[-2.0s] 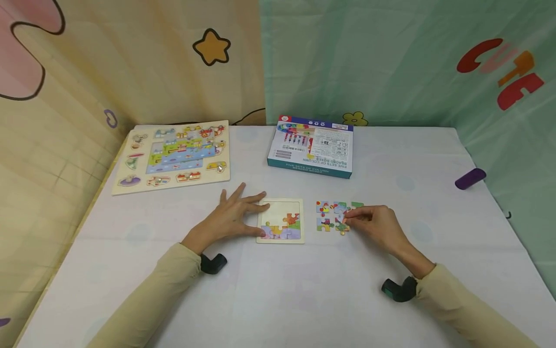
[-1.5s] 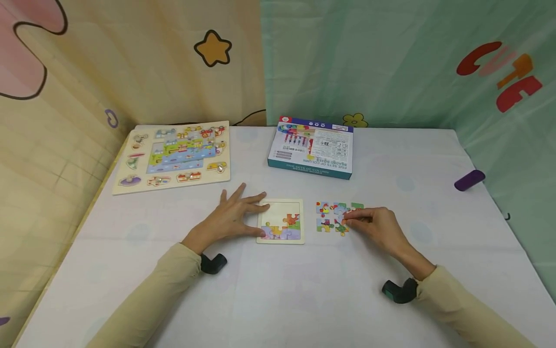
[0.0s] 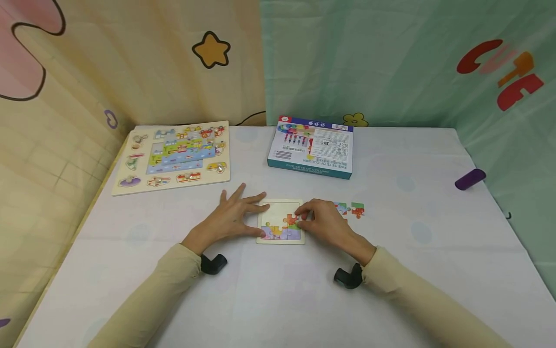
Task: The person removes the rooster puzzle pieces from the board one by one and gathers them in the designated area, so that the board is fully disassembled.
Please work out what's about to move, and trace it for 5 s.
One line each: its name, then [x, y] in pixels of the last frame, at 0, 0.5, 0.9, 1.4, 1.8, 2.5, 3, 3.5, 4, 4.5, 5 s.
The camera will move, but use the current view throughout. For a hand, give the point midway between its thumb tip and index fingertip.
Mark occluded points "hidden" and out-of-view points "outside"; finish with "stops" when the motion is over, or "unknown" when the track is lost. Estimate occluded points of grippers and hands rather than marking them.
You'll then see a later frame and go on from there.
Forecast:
orange and green puzzle piece: [291, 219] [291, 222] [293, 220] [320, 219] [347, 219] [357, 224] stops
right hand: [295, 221] [295, 223] [298, 221] [326, 218] [353, 218] [363, 222] [363, 223] [364, 221] [342, 219] [290, 231] [270, 232]

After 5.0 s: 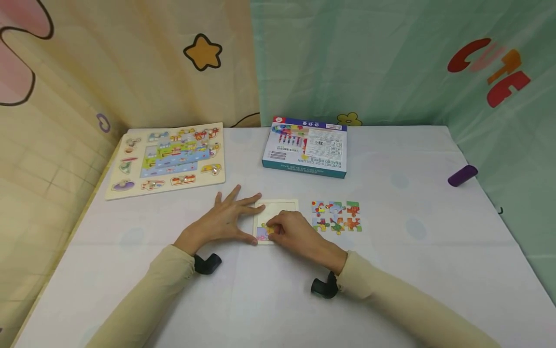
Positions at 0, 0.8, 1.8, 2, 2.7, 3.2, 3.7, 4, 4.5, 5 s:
purple and pink corner puzzle piece: [262, 233] [263, 233] [296, 235] [307, 238] [321, 242] stops
right hand: [266, 233] [266, 233] [302, 234] [311, 236] [325, 241] [324, 241] [323, 239] [306, 232] [280, 234] [281, 235]

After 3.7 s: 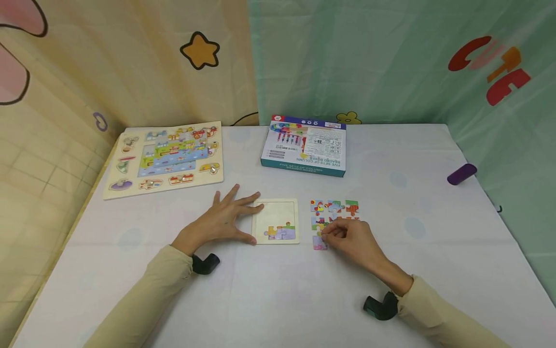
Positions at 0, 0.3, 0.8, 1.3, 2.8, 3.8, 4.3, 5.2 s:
yellow and purple puzzle piece: [274, 233] [274, 233] [274, 233] [273, 234] [287, 232] [338, 242] stops
right hand: [322, 238] [305, 232] [279, 234] [279, 235] [294, 231] [346, 240] [345, 241] [337, 237]

